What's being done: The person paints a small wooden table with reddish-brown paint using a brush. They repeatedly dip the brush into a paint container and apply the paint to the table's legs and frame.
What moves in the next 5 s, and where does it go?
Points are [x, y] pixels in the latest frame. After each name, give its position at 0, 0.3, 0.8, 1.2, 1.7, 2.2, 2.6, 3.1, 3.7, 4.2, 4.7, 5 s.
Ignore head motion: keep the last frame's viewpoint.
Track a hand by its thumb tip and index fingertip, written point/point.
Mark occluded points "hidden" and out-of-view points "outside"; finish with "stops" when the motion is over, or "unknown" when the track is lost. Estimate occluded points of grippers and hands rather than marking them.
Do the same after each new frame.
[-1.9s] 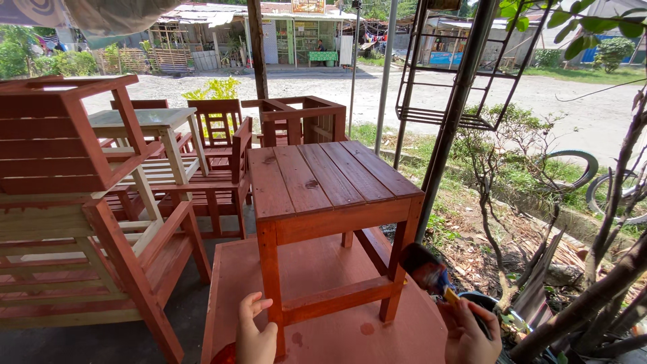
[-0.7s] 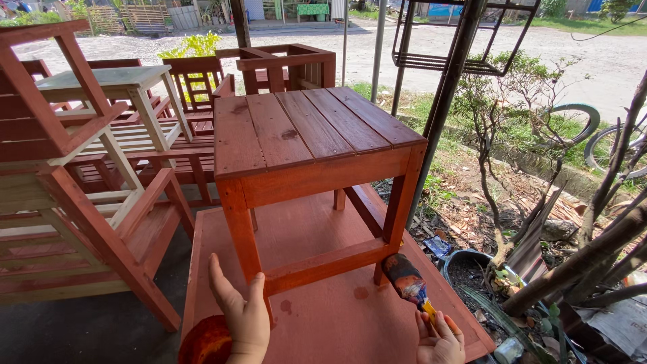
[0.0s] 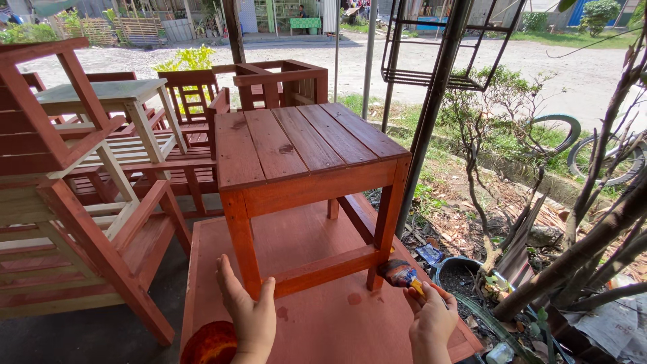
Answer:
paintbrush with yellow and black handle: [407, 279] [425, 234] [420, 181] [382, 223] [350, 267] [391, 272] [438, 220] [442, 193] [339, 219] [260, 241] [279, 230] [342, 215]
left hand: [270, 276]/[223, 256] [271, 263]/[224, 240] [263, 243]/[216, 216] [239, 241]/[203, 210] [205, 239]/[188, 205] [213, 243]/[201, 206] [239, 212]/[226, 191] [231, 212]/[216, 195] [214, 214]/[197, 198] [196, 220]/[180, 204] [192, 219]/[175, 203] [205, 213]/[186, 198]
right hand: [428, 283]/[434, 286] [446, 244]/[451, 246] [458, 202]/[464, 200] [425, 247]/[424, 242] [370, 304]/[374, 301] [402, 305]/[406, 306] [447, 244]/[454, 243] [437, 210]/[441, 208] [331, 243]/[333, 243] [253, 274]/[254, 273] [301, 247]/[303, 245] [369, 233]/[370, 227]

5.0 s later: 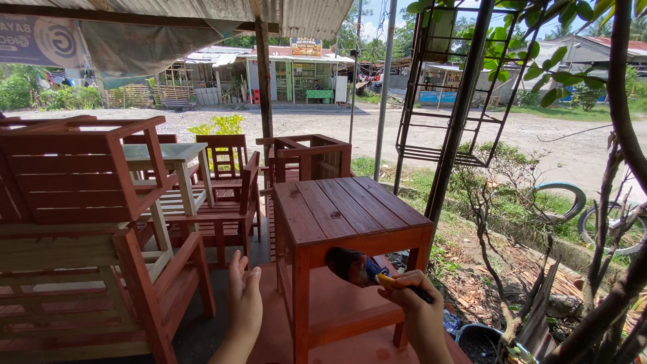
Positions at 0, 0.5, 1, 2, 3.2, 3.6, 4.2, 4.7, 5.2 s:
paintbrush with yellow and black handle: [372, 273] [456, 268] [466, 282] [327, 291] [295, 242] [293, 229] [293, 227] [310, 249] [344, 312]
left hand: [254, 267]/[237, 252] [264, 262]/[248, 250] [267, 263]/[251, 249] [239, 250]/[239, 236] [291, 228]/[306, 220] [299, 229]/[312, 220] [304, 224]/[320, 215] unknown
right hand: [397, 291]/[398, 285] [479, 286]/[481, 280] [485, 301]/[490, 299] [341, 318]/[345, 314] [287, 258]/[287, 258] [286, 241]/[287, 239] [286, 237]/[291, 236] [304, 262]/[308, 261] [333, 330]/[340, 333]

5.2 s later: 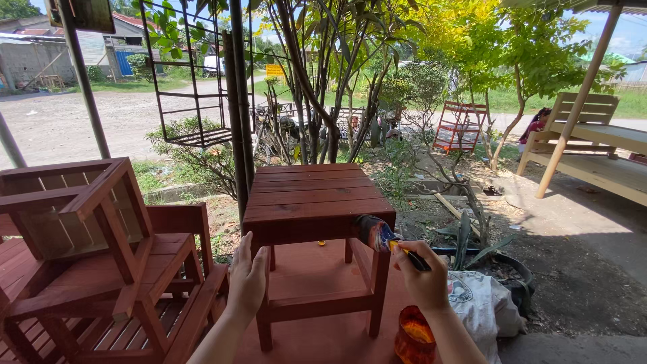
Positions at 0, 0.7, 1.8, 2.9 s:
paintbrush with yellow and black handle: [386, 240] [401, 242] [291, 261] [428, 250]
left hand: [263, 250]/[248, 233] [247, 255]/[235, 237] [224, 265]/[213, 247] [279, 263]/[261, 245]
right hand: [397, 251]/[399, 248] [396, 249]/[400, 249] [295, 275]/[300, 275] [437, 261]/[438, 261]

